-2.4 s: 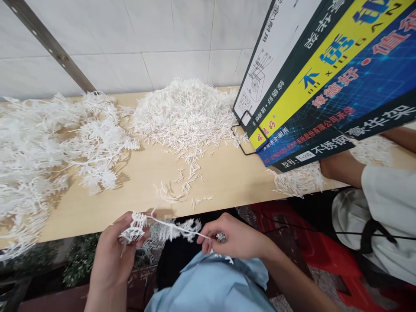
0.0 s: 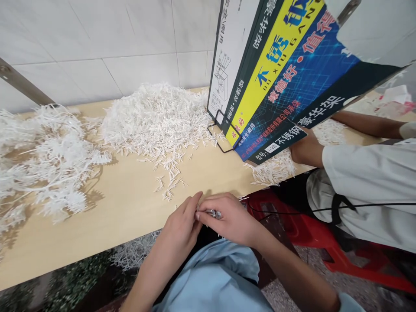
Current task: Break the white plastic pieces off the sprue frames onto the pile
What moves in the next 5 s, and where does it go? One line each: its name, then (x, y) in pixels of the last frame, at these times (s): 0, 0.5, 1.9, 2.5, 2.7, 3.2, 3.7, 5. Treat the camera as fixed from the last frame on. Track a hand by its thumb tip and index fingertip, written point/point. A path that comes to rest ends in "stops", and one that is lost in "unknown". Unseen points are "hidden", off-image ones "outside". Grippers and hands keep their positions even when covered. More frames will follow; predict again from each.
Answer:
white plastic branched sprue frame: (211, 214) (206, 226) (198, 239) (201, 241) (200, 244) (205, 252) (195, 224) (200, 213)
left hand: (199, 217)/(206, 195) (198, 226)/(198, 237) (201, 238)/(190, 258) (197, 255)/(187, 275) (199, 263)/(187, 288) (207, 273)/(179, 292) (187, 215)/(184, 233) (197, 196)/(191, 215)
right hand: (197, 215)/(199, 223) (198, 225)/(203, 231) (198, 236)/(201, 234) (198, 254)/(209, 248) (197, 262)/(213, 259) (205, 262)/(215, 273) (193, 219)/(195, 225) (196, 201)/(202, 201)

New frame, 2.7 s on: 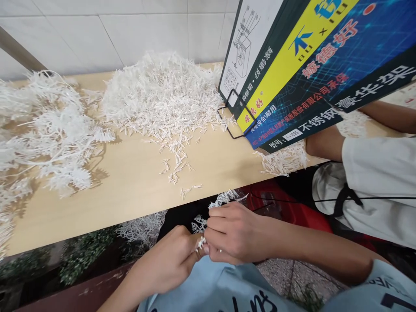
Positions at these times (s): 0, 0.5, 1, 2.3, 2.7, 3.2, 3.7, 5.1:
white plastic branched sprue frame: (207, 227) (213, 235) (203, 208) (208, 197) (205, 200) (202, 202) (201, 216) hidden
left hand: (205, 244)/(192, 265) (216, 255)/(186, 269) (195, 199)/(191, 216) (206, 181)/(199, 199) (206, 192)/(197, 205) (196, 204)/(193, 218) (197, 219)/(188, 238) unknown
right hand: (204, 243)/(219, 242) (212, 244)/(223, 255) (202, 203)/(203, 209) (204, 186)/(210, 186) (198, 191)/(206, 190) (201, 200)/(209, 199) (204, 210)/(212, 218) unknown

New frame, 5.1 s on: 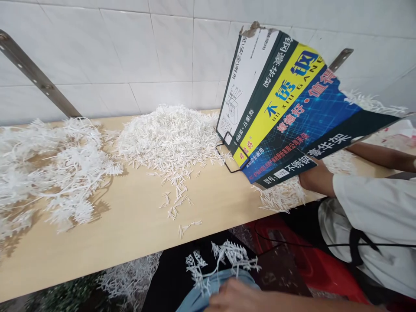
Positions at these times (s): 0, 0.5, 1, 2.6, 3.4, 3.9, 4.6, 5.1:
white plastic branched sprue frame: hidden (215, 255) (220, 235) (228, 239) (206, 234) (212, 226) (215, 228) (217, 233)

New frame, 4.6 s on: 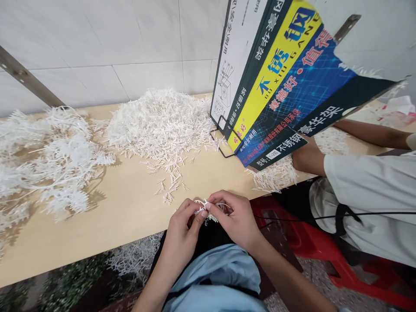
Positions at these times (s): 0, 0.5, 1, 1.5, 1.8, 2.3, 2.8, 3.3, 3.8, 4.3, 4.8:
white plastic branched sprue frame: (207, 210) (208, 213) (212, 231) (225, 213) (222, 214) (224, 216) (293, 225) (271, 226) (257, 221) (217, 210) (213, 225)
left hand: (206, 209)/(209, 216) (197, 211)/(199, 211) (201, 224)/(202, 237) (165, 194)/(164, 196) (191, 166)/(191, 175) (175, 155)/(174, 147) (192, 204)/(166, 182) (167, 169)/(162, 160) (168, 188)/(178, 178) (223, 211)/(218, 197) (208, 213)/(205, 214)
right hand: (209, 203)/(208, 204) (206, 210)/(208, 213) (205, 218)/(213, 227) (242, 186)/(246, 201) (237, 188)/(230, 195) (240, 190)/(233, 196) (344, 176)/(328, 190) (298, 191)/(286, 196) (287, 190)/(276, 196) (223, 194)/(222, 199) (216, 207)/(214, 207)

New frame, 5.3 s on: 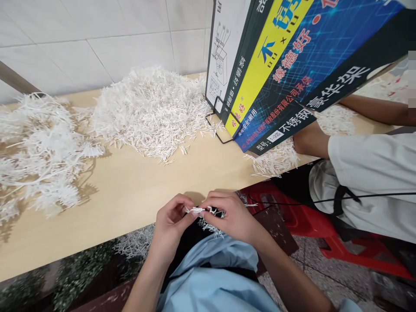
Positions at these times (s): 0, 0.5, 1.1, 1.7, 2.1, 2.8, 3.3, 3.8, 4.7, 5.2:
white plastic branched sprue frame: (209, 218) (207, 220) (211, 219) (211, 237) (218, 222) (212, 219) (221, 206) (219, 217) (219, 212) (218, 209)
left hand: (199, 210)/(192, 208) (203, 214)/(206, 216) (207, 223)/(213, 220) (204, 235)/(206, 246) (134, 184)/(134, 184) (193, 187)/(206, 181) (185, 197)/(191, 194) (212, 220)/(210, 228) (182, 149)/(185, 151) (208, 191)/(210, 194)
right hand: (201, 211)/(198, 214) (203, 214)/(206, 219) (203, 217)/(213, 227) (206, 236)/(227, 240) (224, 210)/(246, 220) (209, 203)/(224, 216) (235, 183)/(238, 195) (225, 193)/(232, 206) (225, 194)/(216, 181) (212, 186)/(209, 186)

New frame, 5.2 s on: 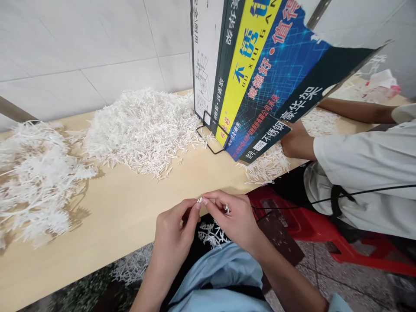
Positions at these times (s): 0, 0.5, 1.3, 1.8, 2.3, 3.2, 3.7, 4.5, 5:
white plastic branched sprue frame: (211, 224) (214, 225) (208, 227) (206, 236) (217, 225) (235, 226) (188, 217) (169, 221) (152, 230)
left hand: (200, 206)/(203, 208) (201, 210)/(205, 218) (173, 191)/(176, 196) (185, 202)/(189, 200) (206, 262)/(194, 286) (242, 237)/(237, 223) (171, 212)/(170, 215) (155, 207)/(154, 211) (137, 218)/(138, 220)
right hand: (204, 200)/(201, 200) (218, 195)/(216, 198) (207, 211)/(204, 213) (203, 213)/(200, 214) (229, 194)/(224, 199) (237, 194)/(231, 199) (271, 219)/(257, 214) (207, 227)/(202, 210) (223, 219)/(219, 212)

